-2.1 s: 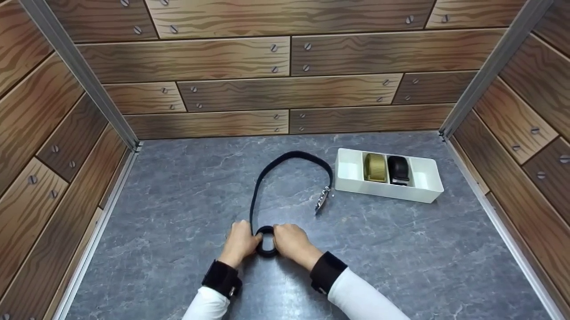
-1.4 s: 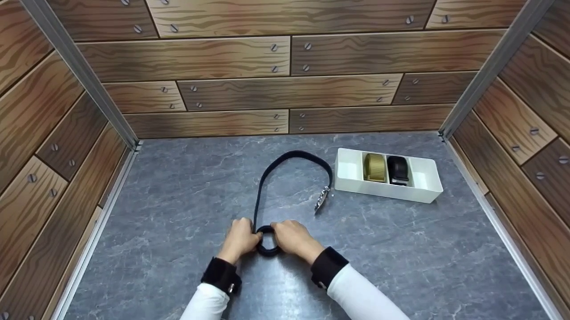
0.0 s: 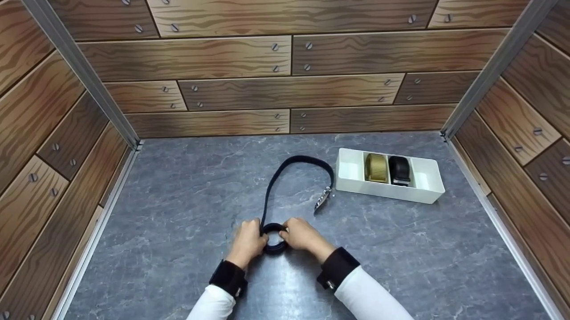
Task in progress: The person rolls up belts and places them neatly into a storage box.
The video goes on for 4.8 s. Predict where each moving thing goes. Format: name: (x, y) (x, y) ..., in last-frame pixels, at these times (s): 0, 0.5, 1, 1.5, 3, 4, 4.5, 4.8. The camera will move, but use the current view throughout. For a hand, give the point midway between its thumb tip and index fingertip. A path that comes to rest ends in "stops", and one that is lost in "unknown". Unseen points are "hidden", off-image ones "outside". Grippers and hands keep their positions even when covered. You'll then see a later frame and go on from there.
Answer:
left hand: (272, 236) (273, 235) (275, 235) (275, 234) (270, 230) (270, 228) (266, 226) (266, 224)
right hand: (288, 234) (287, 235) (291, 234) (291, 236) (283, 228) (298, 211) (330, 215) (352, 228)

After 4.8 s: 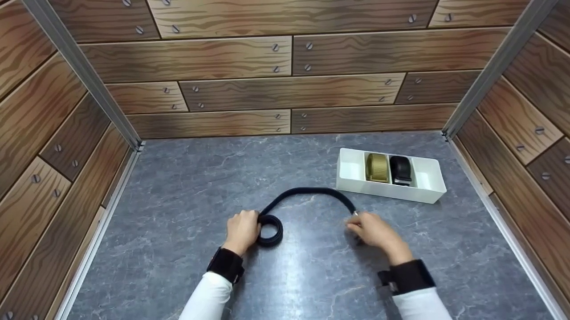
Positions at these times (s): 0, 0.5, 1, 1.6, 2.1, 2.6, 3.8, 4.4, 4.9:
left hand: (267, 224) (268, 224) (269, 224) (275, 222) (275, 221) (275, 225) stops
right hand: (353, 228) (365, 234) (291, 228) (288, 230) (289, 232) (288, 231) (294, 229) (295, 229) (292, 224)

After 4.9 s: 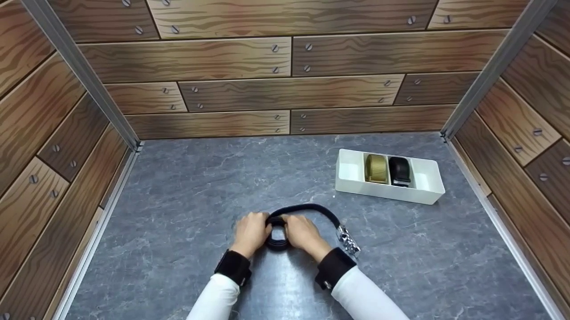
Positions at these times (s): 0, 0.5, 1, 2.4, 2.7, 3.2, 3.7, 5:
right hand: (291, 225) (297, 233) (293, 227) (296, 229) (294, 230) (296, 232) (309, 211) (299, 227)

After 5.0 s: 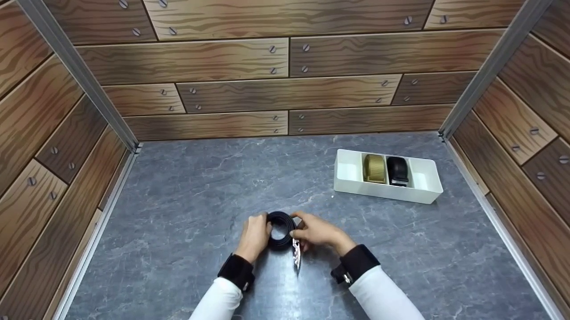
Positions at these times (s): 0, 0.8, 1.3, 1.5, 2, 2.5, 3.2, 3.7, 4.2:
black belt with silver buckle: (281, 228) (286, 209) (286, 212) (287, 214) (292, 216) (324, 189) (349, 154) (345, 156) (345, 162)
left hand: (278, 225) (284, 204) (288, 207) (288, 209) (295, 211) (304, 221) (309, 226) stops
right hand: (298, 228) (297, 204) (298, 210) (300, 210) (304, 211) (334, 183) (358, 151) (353, 156) (352, 160)

